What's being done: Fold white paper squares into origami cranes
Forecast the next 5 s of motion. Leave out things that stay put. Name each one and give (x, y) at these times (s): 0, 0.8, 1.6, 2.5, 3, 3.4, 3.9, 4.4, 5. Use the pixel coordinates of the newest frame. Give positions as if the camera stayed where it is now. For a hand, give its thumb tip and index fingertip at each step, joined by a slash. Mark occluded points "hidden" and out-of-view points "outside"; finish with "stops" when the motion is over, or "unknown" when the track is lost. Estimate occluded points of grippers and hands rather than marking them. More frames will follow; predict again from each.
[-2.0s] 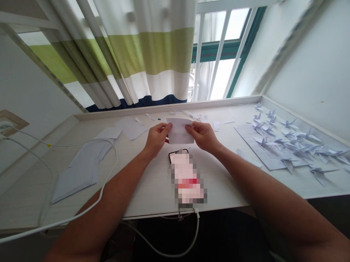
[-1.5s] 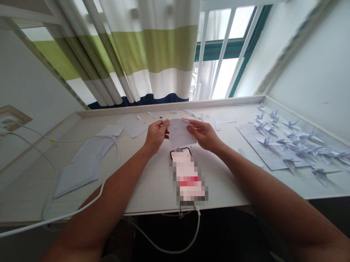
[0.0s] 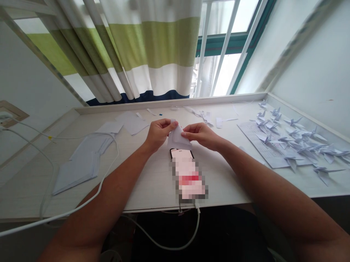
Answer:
white paper square: (178, 137) (178, 135) (179, 134) (180, 116) (179, 116) (180, 117) (183, 122) (186, 120) (188, 118)
left hand: (179, 121)/(177, 125) (177, 119)/(178, 122) (179, 120)/(179, 120) (171, 113)/(173, 115) (176, 120)/(169, 114) (176, 119)/(172, 111) (180, 125)/(176, 116) (180, 127)/(177, 120) (180, 121)/(177, 123)
right hand: (181, 135)/(181, 137) (179, 138)/(182, 140) (180, 133)/(185, 137) (190, 120)/(187, 118) (188, 122)/(189, 116) (188, 122)/(186, 112) (189, 120)/(192, 121) (192, 115)/(197, 118) (191, 117)/(195, 112)

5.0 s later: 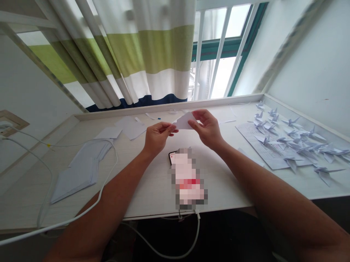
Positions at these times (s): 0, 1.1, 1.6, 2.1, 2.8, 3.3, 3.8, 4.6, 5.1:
left hand: (177, 125)/(175, 127) (178, 125)/(173, 119) (180, 126)/(176, 130) (183, 129)/(179, 133) (179, 126)/(181, 131) (179, 126)/(178, 132) (182, 130)/(175, 126) (180, 127)/(176, 129) (173, 121)/(174, 125)
right hand: (188, 121)/(192, 115) (187, 124)/(193, 124) (187, 124)/(191, 117) (187, 124)/(186, 124) (193, 118)/(194, 117) (192, 118)/(194, 112) (190, 121)/(193, 118) (192, 117)/(196, 116) (194, 117)/(194, 122)

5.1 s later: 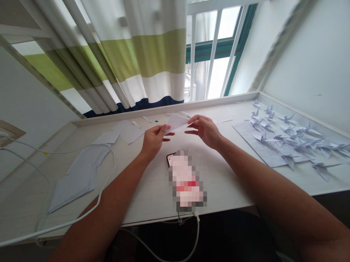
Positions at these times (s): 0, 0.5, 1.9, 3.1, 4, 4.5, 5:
white paper square: (177, 122) (179, 131) (170, 124) (176, 132) stops
left hand: (169, 123)/(171, 127) (175, 132)/(170, 122) (167, 125)/(165, 124) (180, 138)/(181, 131) (179, 134)/(182, 127) (170, 124)/(175, 123) (175, 128)/(176, 126)
right hand: (189, 119)/(190, 123) (185, 124)/(188, 122) (186, 125)/(180, 120) (176, 130)/(184, 127) (182, 124)/(187, 115) (187, 117)/(189, 124) (183, 123)/(186, 120)

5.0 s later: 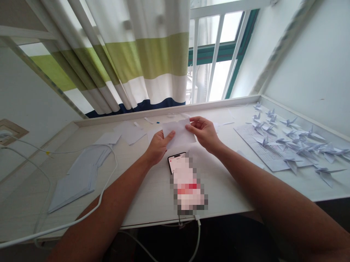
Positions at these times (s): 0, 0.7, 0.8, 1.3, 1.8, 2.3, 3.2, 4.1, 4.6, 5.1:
white paper square: (179, 133) (176, 136) (176, 135) (170, 129) (180, 140) (185, 136) (183, 123) stops
left hand: (177, 129)/(178, 128) (175, 129)/(177, 131) (174, 129)/(177, 134) (168, 126)/(175, 128) (180, 135)/(181, 136) (184, 139)/(183, 139) (184, 136)/(178, 137) (184, 138)/(181, 143) (185, 138)/(180, 139) (181, 138)/(173, 133)
right hand: (185, 125)/(188, 122) (182, 130)/(180, 131) (181, 131)/(179, 132) (176, 142)/(171, 142) (182, 128)/(179, 126) (185, 122)/(185, 128) (194, 114)/(194, 117) (191, 118)/(188, 120) (194, 117)/(188, 122) (195, 115)/(195, 122)

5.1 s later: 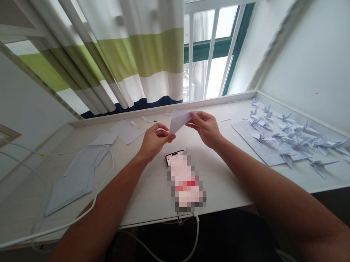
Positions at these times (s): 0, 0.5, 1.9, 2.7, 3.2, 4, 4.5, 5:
white paper square: (179, 120) (176, 122) (180, 132) (182, 146) (174, 136) (179, 133) (176, 125) (176, 122)
left hand: (178, 135)/(170, 131) (177, 131)/(178, 130) (169, 127)/(170, 124) (176, 129)/(176, 135) (165, 122)/(166, 129) (172, 129)/(168, 123) (168, 126)/(163, 120) (165, 123)/(165, 118)
right hand: (191, 112)/(191, 119) (190, 114)/(185, 118) (185, 119)/(186, 121) (176, 139)/(182, 139) (177, 145)/(171, 129) (182, 125)/(182, 135) (184, 123)/(183, 123) (183, 127)/(180, 121)

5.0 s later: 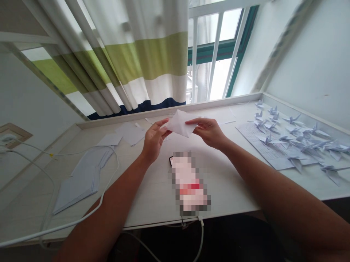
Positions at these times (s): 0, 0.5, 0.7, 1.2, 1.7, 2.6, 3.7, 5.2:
white paper square: (180, 124) (176, 130) (178, 126) (183, 129) (187, 126) (185, 127) (183, 128) hidden
left hand: (169, 126)/(169, 121) (175, 133)/(174, 131) (178, 134)/(175, 131) (186, 140)/(183, 132) (189, 140)/(188, 135) (180, 131)/(182, 137) (185, 135)/(179, 134) unknown
right hand: (187, 129)/(185, 124) (186, 132)/(182, 131) (186, 129)/(185, 130) (185, 131)/(188, 112) (187, 127)/(192, 111) (192, 119)/(195, 119) (189, 124)/(192, 109) unknown

